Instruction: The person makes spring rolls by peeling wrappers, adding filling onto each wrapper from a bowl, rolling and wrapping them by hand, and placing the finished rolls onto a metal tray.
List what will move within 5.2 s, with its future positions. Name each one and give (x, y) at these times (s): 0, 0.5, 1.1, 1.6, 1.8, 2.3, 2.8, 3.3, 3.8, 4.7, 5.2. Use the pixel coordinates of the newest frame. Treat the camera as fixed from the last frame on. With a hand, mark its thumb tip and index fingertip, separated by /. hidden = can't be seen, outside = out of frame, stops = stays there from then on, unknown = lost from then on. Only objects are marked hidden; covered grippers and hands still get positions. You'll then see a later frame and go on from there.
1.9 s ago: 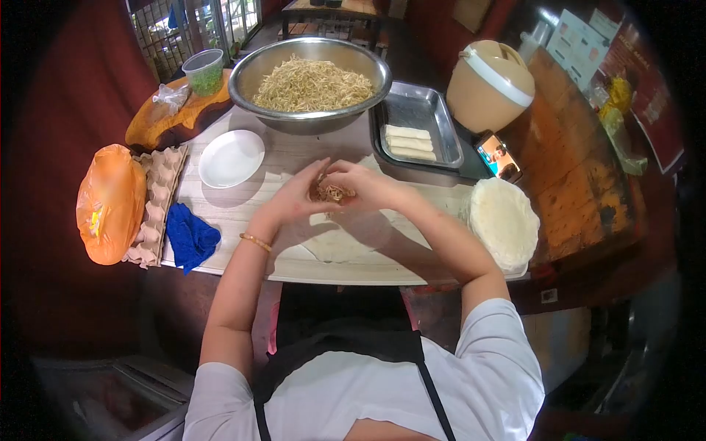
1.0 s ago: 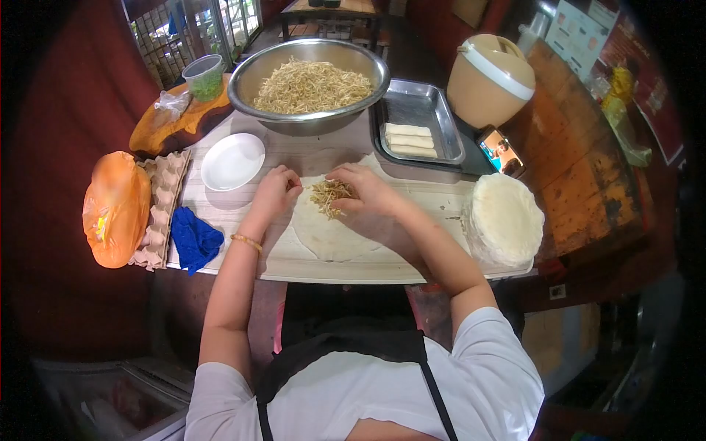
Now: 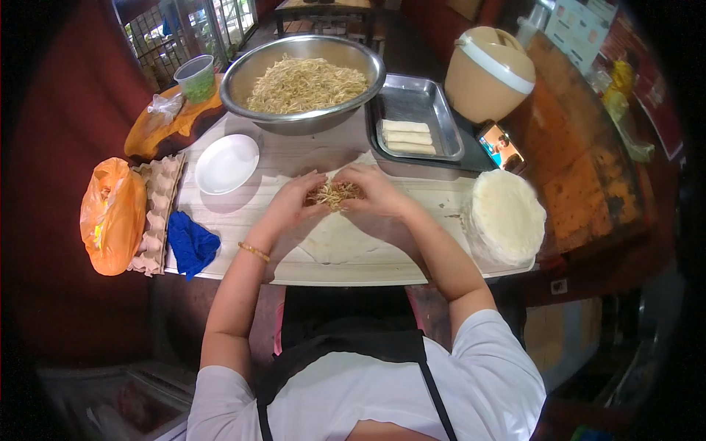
left hand: (324, 205)/(325, 173) (326, 209)/(327, 172) (349, 202)/(341, 168) (331, 208)/(330, 185) (331, 207)/(327, 167) (332, 210)/(327, 169) (337, 207)/(331, 171) (349, 204)/(344, 166) (339, 208)/(335, 168) (298, 179)/(294, 162) (301, 178)/(297, 170)
right hand: (343, 205)/(337, 180) (351, 200)/(342, 180) (354, 201)/(351, 180) (350, 199)/(346, 185) (343, 206)/(337, 176) (346, 207)/(337, 181) (347, 205)/(339, 180) (367, 198)/(364, 178) (362, 196)/(358, 174) (305, 106)/(302, 92) (307, 100)/(305, 98)

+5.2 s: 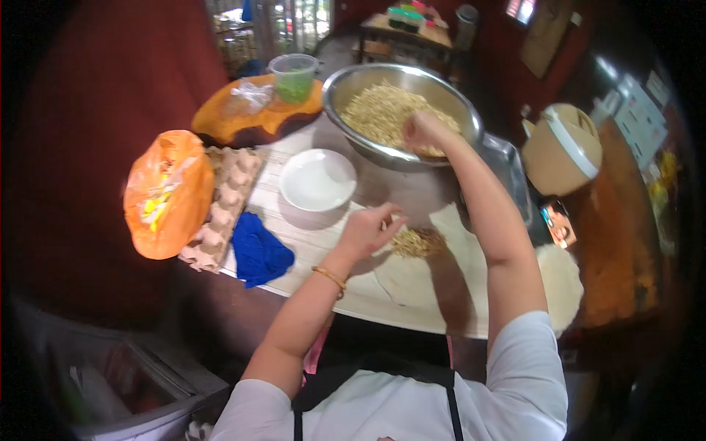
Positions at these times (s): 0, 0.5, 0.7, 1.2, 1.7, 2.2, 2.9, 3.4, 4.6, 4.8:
small pinch of bean sprouts: hidden hidden (413, 133) (424, 173) hidden hidden hidden hidden hidden hidden
left hand: (402, 219)/(399, 210) (391, 204)/(387, 201) (391, 204)/(389, 203) (389, 204)/(389, 203) (417, 239)/(416, 230) (425, 255)/(426, 226) (367, 222)/(360, 216) (376, 213)/(366, 212) (394, 231)/(389, 227) (400, 229)/(393, 225)
right hand: (412, 138)/(410, 136) (414, 151)/(411, 142) (418, 137)/(413, 133) (437, 172)/(433, 164) (430, 239)/(429, 232) (430, 255)/(426, 232) (458, 225)/(466, 225) (457, 222)/(461, 220) (451, 227)/(457, 224) (442, 228)/(450, 229)

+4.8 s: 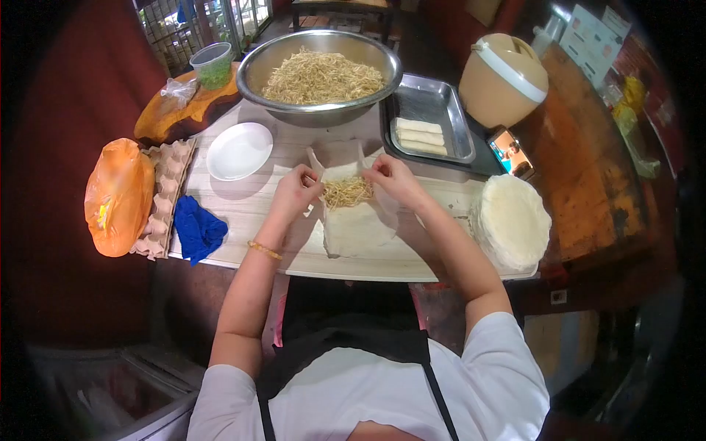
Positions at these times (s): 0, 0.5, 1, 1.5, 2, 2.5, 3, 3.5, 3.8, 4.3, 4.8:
thin round spring roll wrapper: (352, 207) (351, 208) (349, 205) (350, 202) (349, 204) (350, 203) (348, 204) (347, 190) (345, 186) stops
left hand: (321, 181)/(315, 179) (325, 198)/(332, 188) (334, 203)/(332, 187) (336, 203)/(331, 182) (338, 204)/(331, 182) (336, 206)/(332, 201) (320, 210)/(332, 203) (334, 216)/(337, 194) (331, 207)/(336, 186) (334, 177)/(328, 160) (334, 182)/(326, 156)
right hand: (365, 171)/(376, 172) (372, 187)/(371, 182) (371, 196)/(367, 182) (371, 200)/(361, 176) (372, 202)/(362, 174) (376, 202)/(376, 198) (385, 217)/(379, 200) (371, 205)/(369, 195) (360, 199)/(362, 190) (347, 174)/(353, 169) (347, 186)/(346, 165)

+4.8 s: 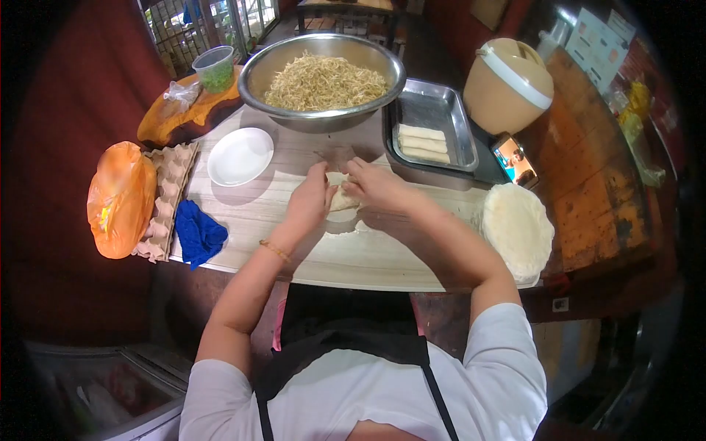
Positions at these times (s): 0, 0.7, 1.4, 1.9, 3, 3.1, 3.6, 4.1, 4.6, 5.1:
thin round spring roll wrapper: (342, 193) (342, 181) (346, 186) (340, 177) (345, 176) (343, 176) (340, 172) (340, 164) (331, 158) (268, 151)
left hand: (335, 189)/(326, 163) (341, 187)/(335, 185) (341, 179)/(336, 172) (350, 205)/(345, 184) (337, 182)/(337, 169) (337, 182)/(336, 169) (333, 174)/(326, 174) (331, 168)/(322, 146) (294, 210)/(274, 171) (274, 228)/(257, 198)
right hand: (347, 194)/(347, 173) (352, 186)/(354, 180) (345, 177)/(348, 175) (351, 193)/(350, 179) (355, 177)/(349, 166) (354, 176)/(348, 166) (349, 169)/(349, 166) (347, 170)/(347, 158) (334, 165)/(338, 149) (265, 161)/(284, 150)

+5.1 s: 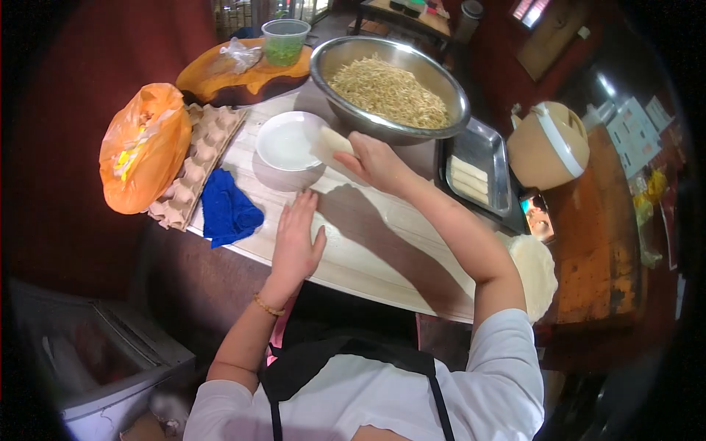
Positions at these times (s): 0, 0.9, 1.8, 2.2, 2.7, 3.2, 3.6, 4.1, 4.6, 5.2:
thin round spring roll wrapper: (339, 147) (285, 128) (394, 252) (396, 263) (402, 247) (403, 248) (403, 247) (404, 247) (404, 247) (397, 250)
left hand: (321, 227)/(313, 192) (323, 229)/(319, 206) (385, 253)/(393, 233) (385, 262)/(392, 244) (392, 237)/(392, 218) (392, 236)/(393, 218) (393, 237)/(394, 219) (393, 239)/(395, 219) (397, 231)/(391, 229) (391, 236)/(392, 228)
right hand: (335, 156)/(355, 151) (288, 133)/(302, 123) (392, 260)/(403, 249) (396, 278)/(411, 246) (391, 261)/(413, 224) (389, 264)/(415, 224) (388, 263)/(413, 224) (392, 263)/(413, 223) (411, 252)/(414, 243) (409, 246)/(409, 237)

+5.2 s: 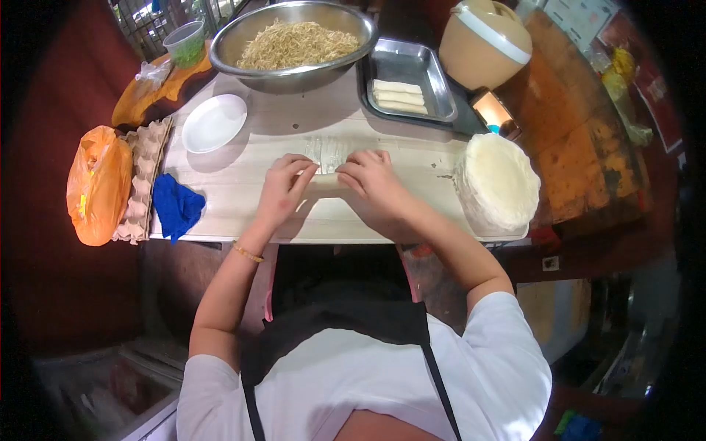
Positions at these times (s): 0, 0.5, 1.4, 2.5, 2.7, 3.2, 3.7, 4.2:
thin round spring roll wrapper: (325, 184) (317, 163) (398, 66) (398, 76) stops
left hand: (316, 173)/(317, 166) (307, 169)/(305, 131) (297, 120)/(289, 93) (301, 125)/(293, 98) (307, 127)/(299, 99) (445, 230)/(450, 195) (442, 221)/(447, 199) (439, 216)/(446, 203)
right hand: (342, 178)/(341, 170) (333, 176)/(328, 161) (405, 64)/(402, 60) (479, 146)/(484, 135) (481, 194)/(492, 174) (498, 185)/(500, 179) (488, 173)/(492, 168) (495, 167)/(493, 169)

